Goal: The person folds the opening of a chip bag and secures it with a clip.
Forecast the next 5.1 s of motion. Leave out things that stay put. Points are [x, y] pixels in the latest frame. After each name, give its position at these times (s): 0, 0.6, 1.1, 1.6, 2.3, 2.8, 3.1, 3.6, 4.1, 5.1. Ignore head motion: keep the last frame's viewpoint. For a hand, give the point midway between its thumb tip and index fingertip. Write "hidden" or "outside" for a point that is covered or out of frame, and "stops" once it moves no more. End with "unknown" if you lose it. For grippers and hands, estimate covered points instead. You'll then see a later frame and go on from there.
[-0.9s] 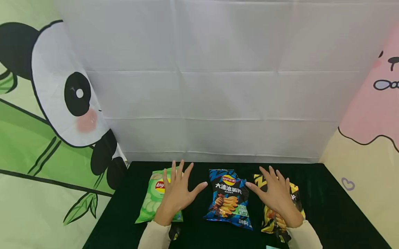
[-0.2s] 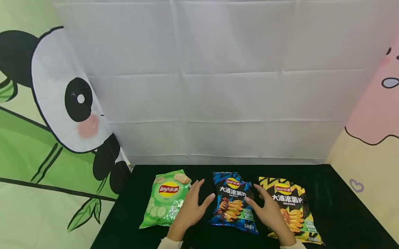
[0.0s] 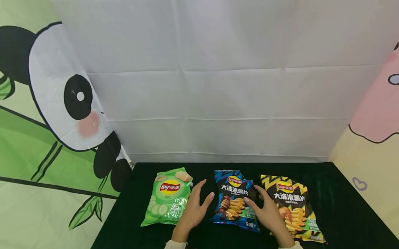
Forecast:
blue and black Lay's chip bag: [235, 200] [235, 198] [235, 198] [233, 197] [225, 201] [225, 205] [227, 209] stops
left hand: [204, 185] [213, 191] [215, 194] [214, 194] [207, 195] [209, 196] [210, 194] [206, 194] [193, 171] [218, 178]
right hand: [244, 190] [246, 196] [249, 197] [246, 196] [241, 196] stops

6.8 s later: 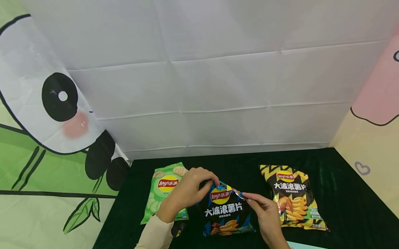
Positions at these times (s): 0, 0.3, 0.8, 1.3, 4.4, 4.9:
right hand: [241, 193] [242, 195] [238, 191] [231, 194] outside outside

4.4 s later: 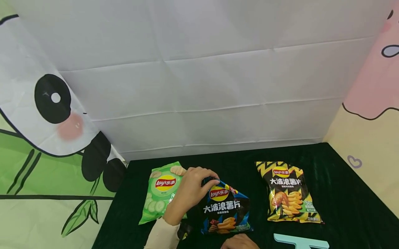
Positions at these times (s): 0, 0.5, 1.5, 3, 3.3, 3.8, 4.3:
white bag clip: hidden hidden [235, 213] [232, 194] stops
left hand: [213, 180] [212, 179] [213, 181] [208, 180] [207, 180] [207, 181] [193, 183]
right hand: outside outside [233, 216] [235, 195] [233, 194] stops

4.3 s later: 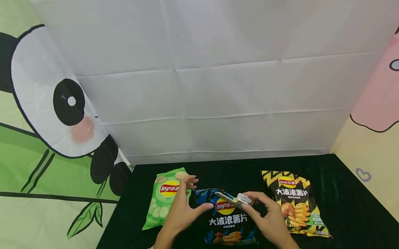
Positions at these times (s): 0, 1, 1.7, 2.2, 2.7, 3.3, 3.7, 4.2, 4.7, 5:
blue and black Lay's chip bag: [228, 220] [227, 221] [229, 220] [227, 212] [228, 187] [227, 179] [227, 180] [228, 181] stops
white bag clip: [236, 201] [239, 205] [241, 206] [238, 195] [238, 168] [237, 159] [235, 161] [236, 164] [235, 167] [235, 167]
left hand: [198, 188] [212, 221] [211, 221] [210, 217] [208, 200] [208, 190] [209, 189] [210, 190] stops
right hand: [237, 199] [239, 205] [241, 231] [238, 224] [238, 202] [239, 190] [239, 189] [239, 190] stops

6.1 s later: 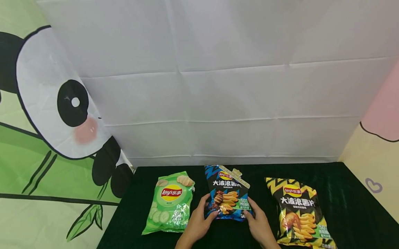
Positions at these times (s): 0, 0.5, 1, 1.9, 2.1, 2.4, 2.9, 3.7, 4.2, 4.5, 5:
left hand: [209, 201] [210, 202] [210, 203] [211, 196] [214, 195] [219, 195] [225, 196] [241, 199] [252, 201] [258, 204] [269, 206]
right hand: [240, 202] [240, 203] [240, 204] [242, 201] [244, 201] [247, 201] [252, 197] [262, 195] [275, 199] [289, 198] [307, 200]

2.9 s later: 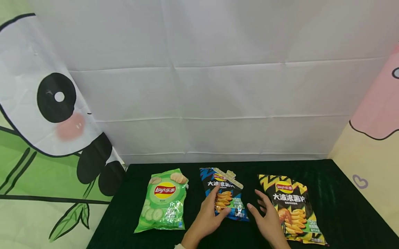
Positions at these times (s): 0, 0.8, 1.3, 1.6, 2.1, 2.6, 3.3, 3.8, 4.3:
yellow and black Lay's chip bag: [291, 207] [291, 207] [291, 207] [291, 207] [291, 207] [288, 207] [289, 208] [286, 208] [278, 202]
left hand: [219, 193] [235, 197] [246, 198] [252, 201] [261, 203] [268, 211] [272, 215] [270, 215] [260, 209]
right hand: [245, 195] [255, 192] [268, 195] [282, 194] [299, 196] [300, 206] [299, 213] [296, 212] [286, 208]

